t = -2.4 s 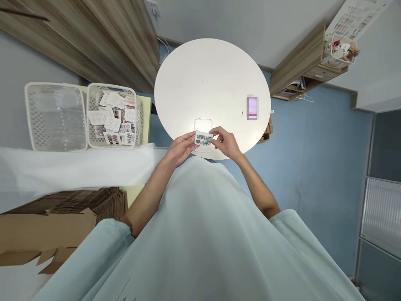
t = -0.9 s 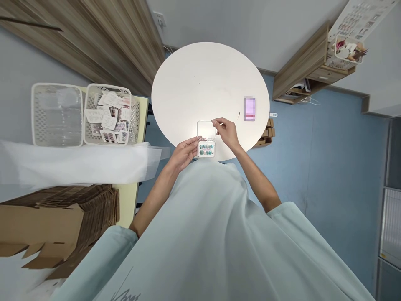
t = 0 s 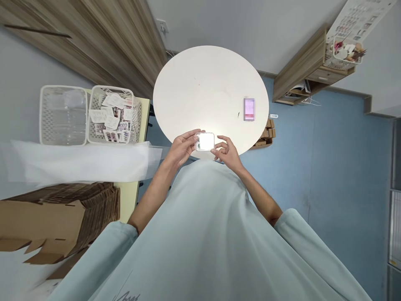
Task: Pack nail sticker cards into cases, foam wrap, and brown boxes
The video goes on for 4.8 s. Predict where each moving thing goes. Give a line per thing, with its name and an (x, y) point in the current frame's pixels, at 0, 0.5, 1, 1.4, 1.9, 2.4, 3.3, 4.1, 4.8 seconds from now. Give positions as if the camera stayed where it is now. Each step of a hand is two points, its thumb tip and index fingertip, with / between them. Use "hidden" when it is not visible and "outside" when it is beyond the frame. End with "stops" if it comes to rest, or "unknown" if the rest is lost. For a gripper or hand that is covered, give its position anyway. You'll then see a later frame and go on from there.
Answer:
teal nail sticker card: (204, 143) (192, 141) (183, 139) (178, 138) stops
small clear plastic hinged case: (205, 141) (199, 141) (184, 138) (178, 138) stops
white foam wrap sheet: (85, 162) (85, 162) (85, 162) (85, 162) (85, 162) (85, 162) (70, 163) (26, 162) (157, 114)
left hand: (201, 136)/(201, 131) (193, 147)/(183, 131) (180, 145)/(174, 133) (177, 142)/(174, 138) (176, 145)/(177, 139) (129, 163)/(131, 158) (94, 181)/(97, 176) (89, 158)/(81, 159) (153, 110)/(153, 98)
right hand: (209, 150)/(215, 138) (201, 149)/(207, 139) (185, 145)/(192, 138) (182, 143)/(184, 141) (185, 144)/(186, 142) (161, 155)/(161, 152) (118, 164)/(121, 166) (98, 147)/(104, 148) (182, 120)/(183, 120)

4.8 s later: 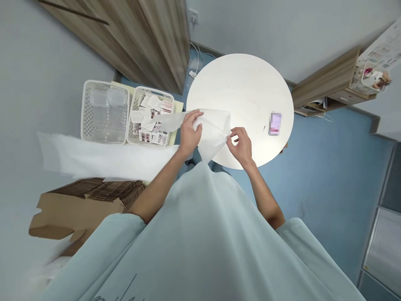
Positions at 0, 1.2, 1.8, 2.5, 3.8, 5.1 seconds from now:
teal nail sticker card: (208, 145) (208, 145) (208, 145) (208, 147) (232, 148) hidden
small clear plastic hinged case: (208, 144) (208, 144) (208, 144) (207, 146) (232, 148) (226, 150)
white foam wrap sheet: (204, 127) (229, 111) (227, 120) (230, 124) (236, 122) (229, 105)
left hand: (203, 124)/(204, 113) (233, 135)/(228, 134) (216, 129)/(213, 125) (211, 144)/(211, 133) (227, 154)/(230, 145) (221, 149)/(221, 150)
right hand: (229, 137)/(229, 137) (238, 136)/(239, 136) (236, 141)/(239, 140) (244, 138)/(245, 141) (245, 152)/(246, 154) (227, 151)/(228, 151)

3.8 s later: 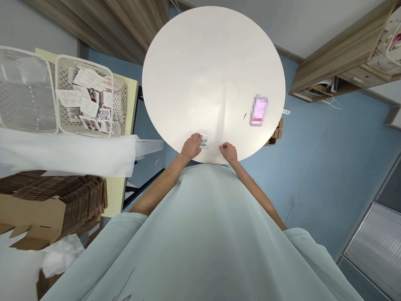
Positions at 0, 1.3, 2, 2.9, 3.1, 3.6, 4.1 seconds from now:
small clear plastic hinged case: (204, 141) (196, 144) (198, 144) hidden hidden hidden hidden
white foam wrap sheet: (210, 109) (200, 86) (202, 86) (199, 86) (197, 85) (195, 84) (194, 80)
left hand: (199, 148)/(203, 137) (192, 141)/(193, 142) (193, 142)/(196, 139) (195, 152)/(204, 142) (197, 148)/(201, 140) (195, 133)/(191, 137) (196, 130)/(200, 126)
right hand: (220, 146)/(221, 149) (198, 144)/(200, 145) (203, 145)/(206, 147) (211, 145)/(204, 139) (209, 145)/(204, 139) (205, 133)/(205, 136) (203, 132)/(197, 130)

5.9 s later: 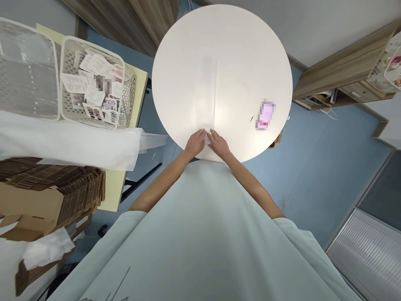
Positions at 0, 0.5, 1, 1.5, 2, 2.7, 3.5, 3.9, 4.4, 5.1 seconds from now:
white foam wrap sheet: (207, 100) (205, 108) (204, 105) (206, 108) (203, 126) (205, 119) (204, 127) (204, 120) (205, 117) (202, 131)
left hand: (203, 141)/(208, 132) (202, 144)/(201, 139) (200, 134)/(197, 131) (203, 141)/(205, 132) (202, 155)/(203, 145) (200, 137)/(197, 133) (202, 147)/(203, 138) (201, 134)/(197, 134) (200, 132)/(204, 123) (201, 141)/(200, 132)
right hand: (210, 144)/(207, 133) (209, 143)/(209, 138) (211, 130)/(213, 124) (209, 142)/(205, 132) (208, 154)/(207, 146) (210, 132)/(210, 128) (208, 147)/(206, 140) (207, 128)/(207, 124) (208, 126)/(203, 122) (204, 140)/(204, 133)

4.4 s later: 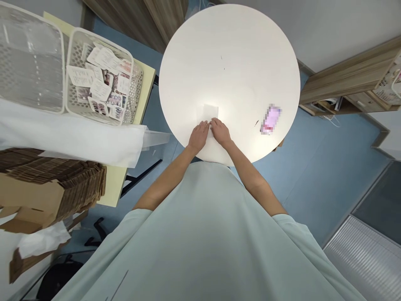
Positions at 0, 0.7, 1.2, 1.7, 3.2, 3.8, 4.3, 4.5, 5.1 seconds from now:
white foam wrap sheet: (210, 118) (206, 132) (206, 123) (205, 129) (183, 120) stops
brown cardboard folding box: (31, 201) (31, 201) (31, 201) (31, 201) (31, 201) (31, 201) (5, 196) (9, 195) outside
left hand: (204, 133)/(209, 123) (204, 141)/(204, 133) (203, 127)/(199, 129) (201, 128)/(195, 124) (110, 178)/(111, 171) (66, 199)/(67, 193) (56, 195)/(70, 189) (62, 198)/(72, 190) outside
right hand: (212, 127)/(208, 123) (208, 141)/(208, 134) (211, 120)/(214, 116) (212, 132)/(213, 134) (181, 162)/(185, 162) (95, 190)/(104, 186) (70, 206)/(67, 195) (80, 203)/(82, 196) (66, 212)/(64, 196)

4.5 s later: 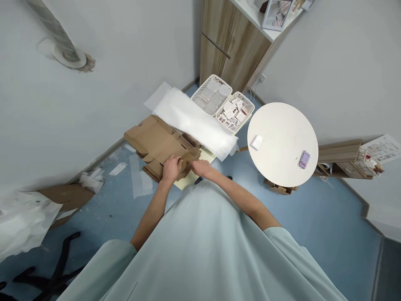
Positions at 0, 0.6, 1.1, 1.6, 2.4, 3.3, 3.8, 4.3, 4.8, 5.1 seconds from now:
brown cardboard folding box: (158, 145) (166, 115) (266, 132) (290, 144) (278, 145) (270, 141) (268, 144) (277, 145) (281, 146) (283, 146)
left hand: (181, 160)/(183, 159) (166, 145)/(169, 134) (251, 150)/(268, 149) (275, 157)/(286, 159) (272, 159)/(275, 153) (273, 152)/(270, 141) (269, 152)/(264, 141) (279, 150)/(273, 147) (271, 149)/(272, 150) (271, 150)/(271, 150)
right hand: (193, 167)/(189, 165) (191, 168)/(189, 158) (286, 145)/(287, 141) (303, 159)/(299, 161) (292, 151)/(291, 148) (279, 156)/(289, 144) (278, 157)/(286, 145) (279, 156)/(285, 147) (281, 155)/(285, 149) (291, 161)/(290, 163)

